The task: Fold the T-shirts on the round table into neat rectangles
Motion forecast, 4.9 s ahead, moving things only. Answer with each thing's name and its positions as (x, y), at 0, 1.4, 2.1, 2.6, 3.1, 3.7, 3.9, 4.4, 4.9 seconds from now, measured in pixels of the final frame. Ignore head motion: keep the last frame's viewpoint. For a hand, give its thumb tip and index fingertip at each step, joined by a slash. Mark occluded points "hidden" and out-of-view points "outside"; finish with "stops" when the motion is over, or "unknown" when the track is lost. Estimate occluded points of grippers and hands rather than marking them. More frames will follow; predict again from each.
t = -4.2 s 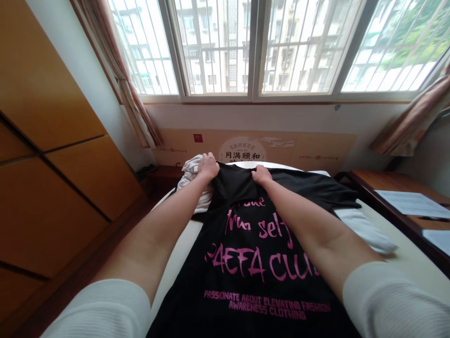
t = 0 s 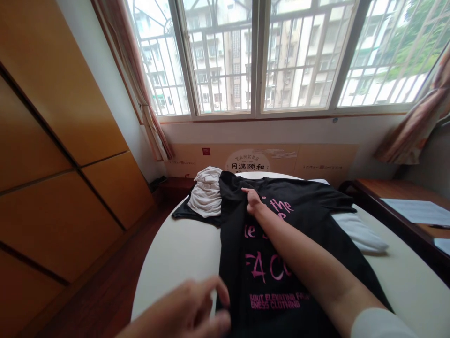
black T-shirt with pink lettering: (267, 255) (268, 251) (273, 240) (277, 247) (280, 246) (277, 246) (276, 244) (279, 241) (275, 237)
right hand: (238, 189)/(234, 189) (257, 185)/(253, 179) (254, 264)/(241, 244) unknown

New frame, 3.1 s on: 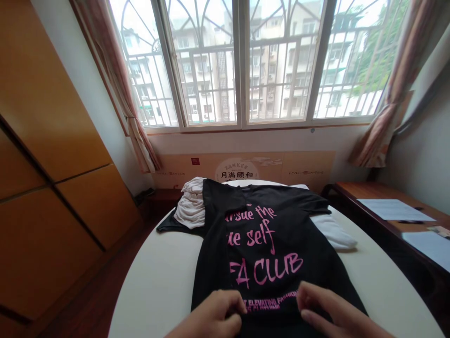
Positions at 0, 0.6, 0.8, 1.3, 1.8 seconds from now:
black T-shirt with pink lettering: (260, 252) (256, 251) (257, 250) (259, 247) (256, 243)
left hand: (240, 323)/(243, 325) (227, 253)/(226, 253) (216, 243)/(213, 249) (212, 242)/(209, 252) (214, 242)/(210, 252)
right hand: (297, 312)/(301, 316) (324, 300)/(288, 230) (316, 288)/(293, 246) (308, 246)/(306, 232) (314, 229)/(318, 235)

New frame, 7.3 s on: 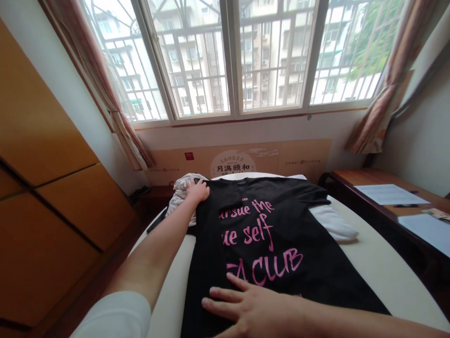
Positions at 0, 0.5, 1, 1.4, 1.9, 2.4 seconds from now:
black T-shirt with pink lettering: (259, 249) (260, 248) (260, 250) (255, 250) (247, 260) (248, 252)
left hand: (210, 188)/(208, 184) (234, 188)/(224, 180) (239, 209)/(234, 200) (237, 208)/(235, 201) (240, 209)/(233, 194) (228, 184)/(235, 176)
right hand: outside outside (314, 206)/(312, 204) (277, 195)/(274, 192) (246, 233)/(239, 227) (257, 214)/(254, 202)

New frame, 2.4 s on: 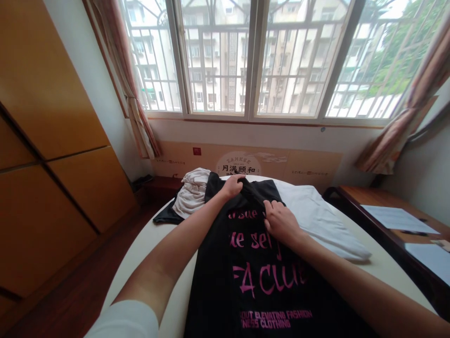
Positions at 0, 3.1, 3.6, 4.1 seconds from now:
left hand: (240, 183)/(247, 176) (234, 192)/(229, 182) (229, 196)/(226, 189) (236, 266)/(231, 272)

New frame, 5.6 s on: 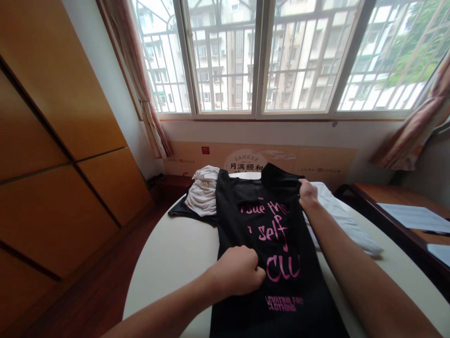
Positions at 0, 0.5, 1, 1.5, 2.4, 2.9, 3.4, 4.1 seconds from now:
black T-shirt with pink lettering: (266, 252) (276, 248) (275, 251) (272, 248) (281, 251) (282, 254) (279, 250) (275, 254)
left hand: (261, 269)/(253, 273) (260, 269)/(253, 276) (260, 271)/(253, 279) (267, 327)/(256, 324) unknown
right hand: (291, 180)/(289, 182) (339, 194)/(341, 189) unknown

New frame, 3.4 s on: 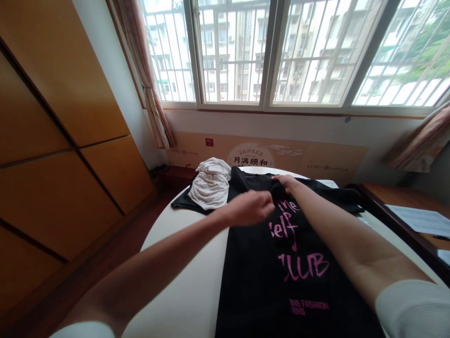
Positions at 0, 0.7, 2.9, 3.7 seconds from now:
black T-shirt with pink lettering: (285, 249) (279, 252) (276, 244) (281, 252)
left hand: (267, 214)/(267, 213) (236, 166)/(233, 165) unknown
right hand: (273, 171)/(273, 172) (271, 179)/(272, 177) (335, 195)/(354, 194) (283, 156)/(285, 156)

